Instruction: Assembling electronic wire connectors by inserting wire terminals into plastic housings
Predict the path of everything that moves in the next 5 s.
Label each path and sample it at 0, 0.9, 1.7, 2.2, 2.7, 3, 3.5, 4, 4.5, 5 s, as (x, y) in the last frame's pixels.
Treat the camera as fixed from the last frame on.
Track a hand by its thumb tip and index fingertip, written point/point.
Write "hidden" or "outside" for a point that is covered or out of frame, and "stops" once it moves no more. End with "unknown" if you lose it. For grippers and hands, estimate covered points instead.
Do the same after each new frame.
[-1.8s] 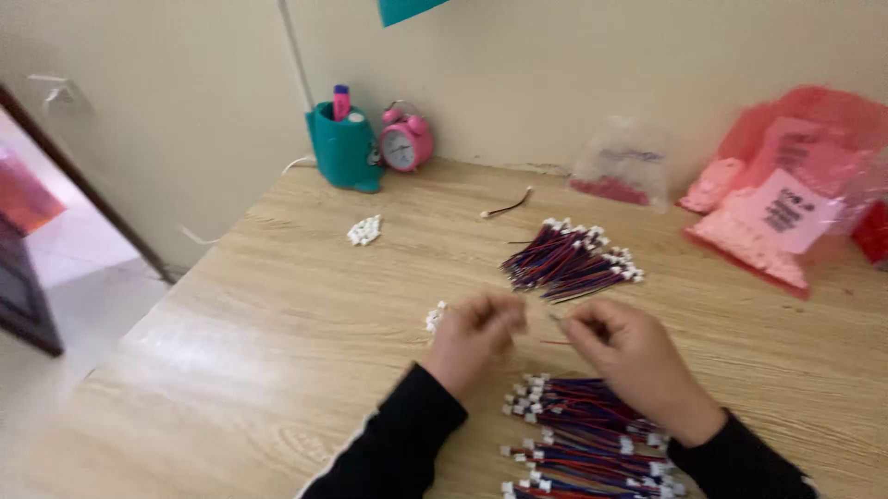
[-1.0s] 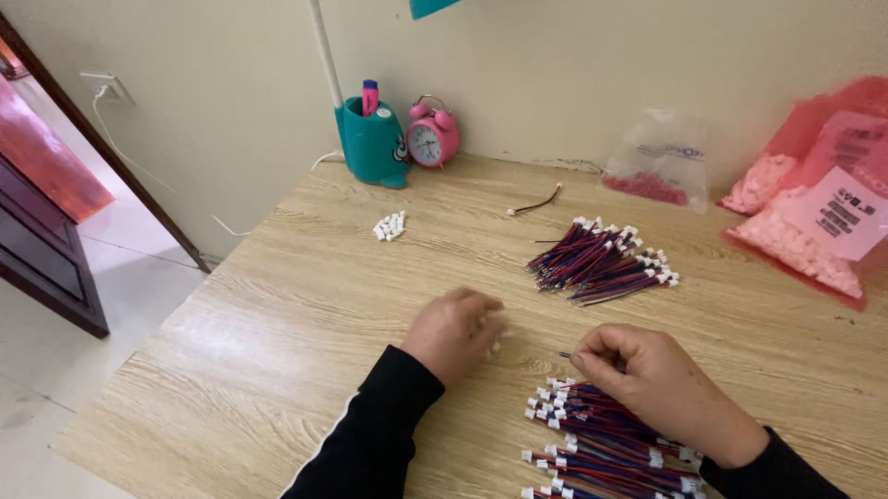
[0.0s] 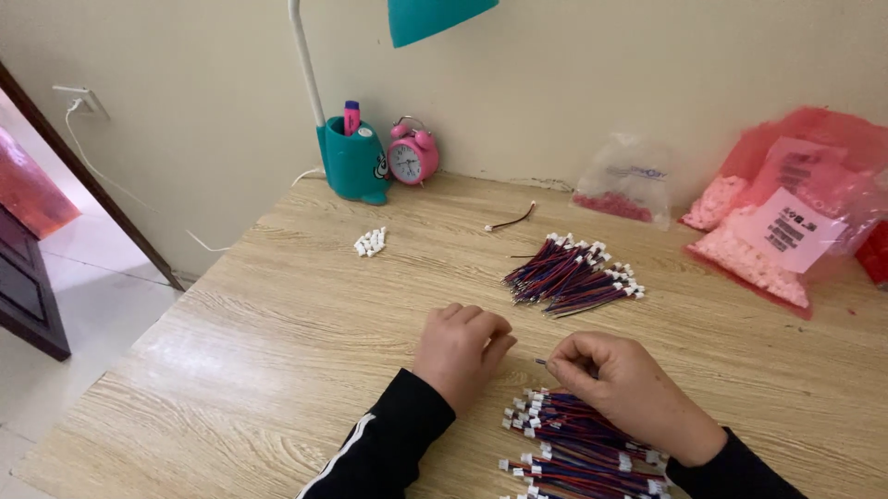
left hand: (514, 337)/(503, 334) (522, 353)/(530, 341) (528, 358)/(533, 342) (526, 357)/(529, 341) (528, 361)/(528, 344) (529, 364)/(528, 347) (525, 362)/(526, 344) (526, 366)/(529, 349) stops

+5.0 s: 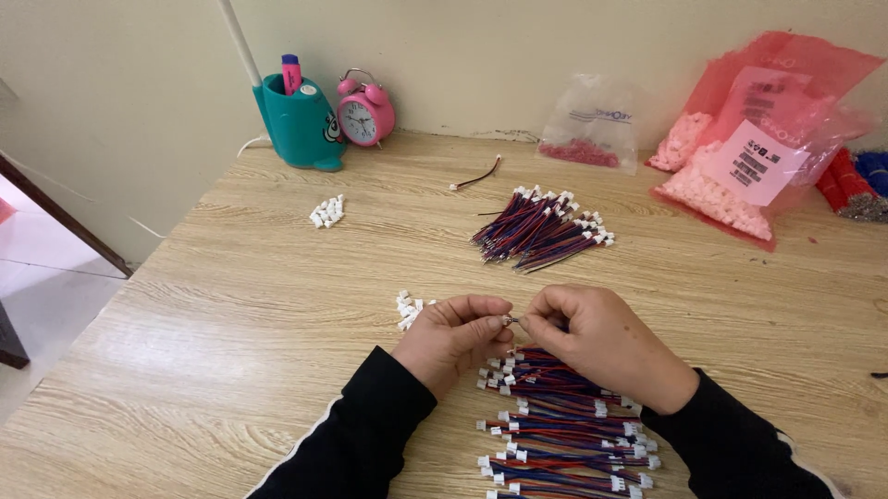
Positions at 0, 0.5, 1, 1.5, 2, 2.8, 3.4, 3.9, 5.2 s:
red, blue and black wire lead: (519, 320) (517, 323) (514, 319) (515, 320) (512, 311) (513, 313) (510, 316) (558, 331) (531, 337)
left hand: (500, 323)/(505, 308) (502, 327)/(505, 316) (504, 322)/(507, 309) (504, 322)/(506, 313) (497, 312)/(501, 303) (496, 313)/(501, 306) (499, 318)/(502, 309) (514, 330)/(519, 321) (502, 296)/(498, 267)
right hand: (526, 318)/(529, 330) (524, 321)/(525, 330) (521, 322)/(525, 327) (521, 321)/(525, 328) (519, 313)/(511, 309) (519, 319)/(528, 326) (515, 314)/(521, 325) (613, 235)/(606, 227) (623, 200)/(622, 199)

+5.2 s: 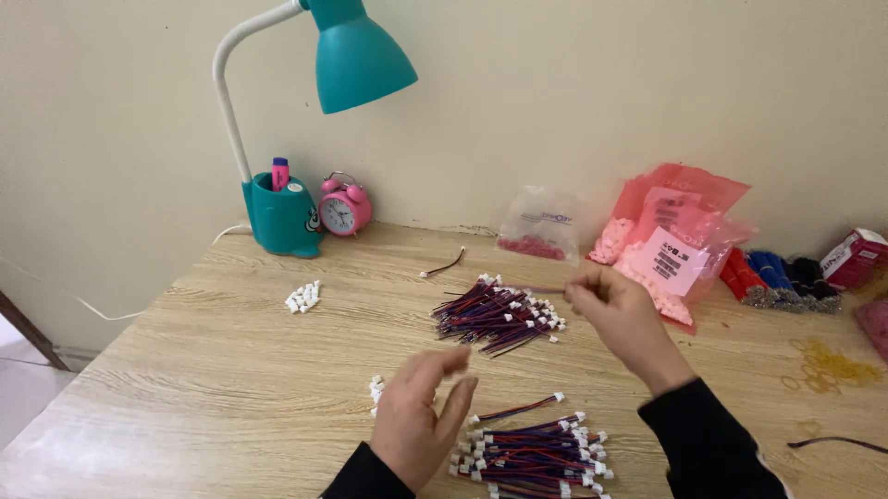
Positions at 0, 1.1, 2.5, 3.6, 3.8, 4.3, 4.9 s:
red, blue and black wire lead: (545, 290) (495, 386) (494, 381) (494, 391) stops
left hand: (472, 380)/(468, 352) (484, 387)/(487, 399) (484, 383)/(485, 388) (451, 385)/(446, 377) (466, 388)/(472, 376) (481, 403)/(483, 395) (467, 393)/(476, 382)
right hand: (569, 292)/(569, 291) (501, 387)/(503, 381) (502, 381)/(506, 394) (497, 394)/(503, 409) stops

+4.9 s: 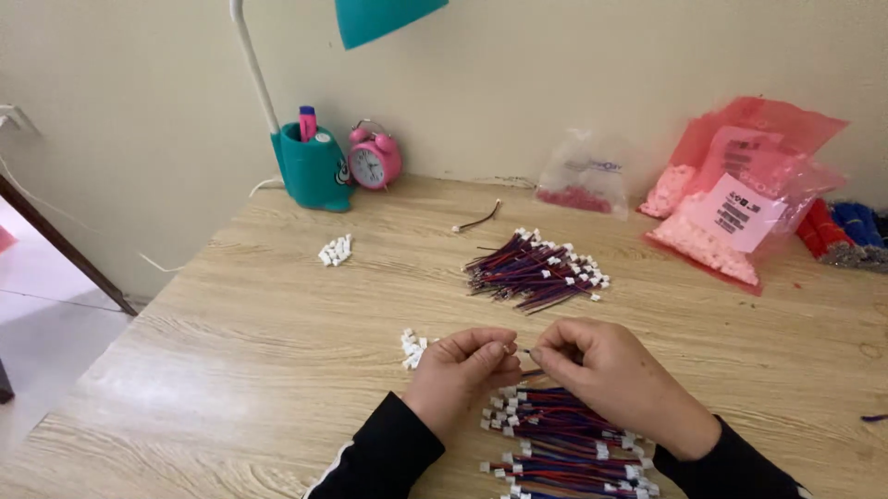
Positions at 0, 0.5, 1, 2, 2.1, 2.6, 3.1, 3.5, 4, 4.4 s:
left hand: (501, 349)/(510, 338) (506, 359)/(503, 337) (508, 363)/(503, 338) (509, 361)/(502, 342) (509, 360)/(503, 343) (507, 360)/(502, 347) (499, 345)/(494, 332) (501, 352)/(495, 338) stops
right hand: (538, 354)/(542, 368) (534, 357)/(542, 373) (534, 356)/(539, 372) (535, 359)/(544, 370) (537, 358)/(546, 370) (529, 358)/(538, 368) (520, 354)/(515, 351) (532, 359)/(538, 362) (534, 362)/(540, 365) (522, 359)/(526, 361)

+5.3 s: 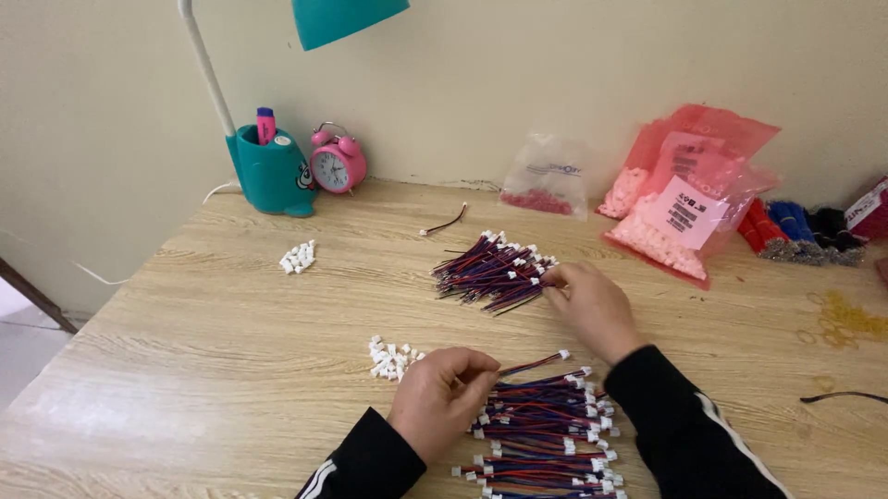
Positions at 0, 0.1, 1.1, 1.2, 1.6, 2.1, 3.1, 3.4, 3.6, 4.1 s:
red, blue and black wire lead: (530, 365) (528, 365) (494, 377) stops
red, blue and black wire lead: (520, 301) (522, 301) (600, 236) (573, 276) (481, 351) (484, 347) (490, 341) (481, 346) stops
left hand: (492, 375)/(496, 369) (487, 370)/(492, 365) (479, 361)/(486, 338) (477, 355)/(471, 316) (486, 359)/(487, 347) (478, 351)/(485, 360) (462, 341)/(467, 335) (468, 344)/(471, 344) (459, 338)/(467, 342) (464, 345)/(462, 347)
right hand: (545, 292)/(545, 284) (540, 296)/(544, 285) (596, 253)/(611, 245) (554, 286)/(557, 270) (489, 357)/(501, 345) (483, 343)/(493, 355) (502, 341)/(499, 350) (494, 344)/(490, 352) (489, 342)/(484, 346) (482, 352)/(478, 354)

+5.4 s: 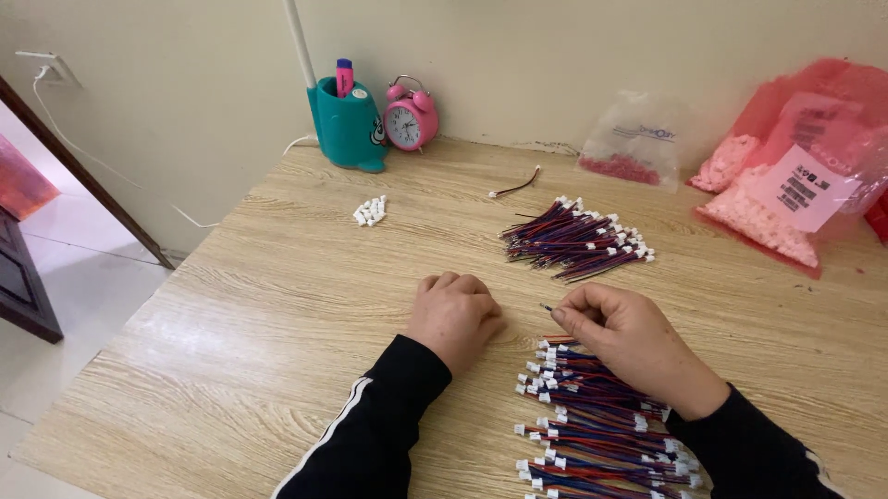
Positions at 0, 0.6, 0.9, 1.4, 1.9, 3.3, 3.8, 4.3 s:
small white connector housing: hidden (537, 303) (539, 306) (540, 310) (542, 312) (550, 320) (546, 316) (541, 312)
left hand: (498, 325)/(496, 315) (531, 306)/(538, 296) (530, 306)/(538, 297) (532, 309)/(542, 299) (535, 313)/(543, 303) (547, 316)/(545, 322) (544, 315)/(542, 319) (531, 308)/(533, 303)
right hand: (563, 314)/(556, 319) (561, 315)/(567, 327) stops

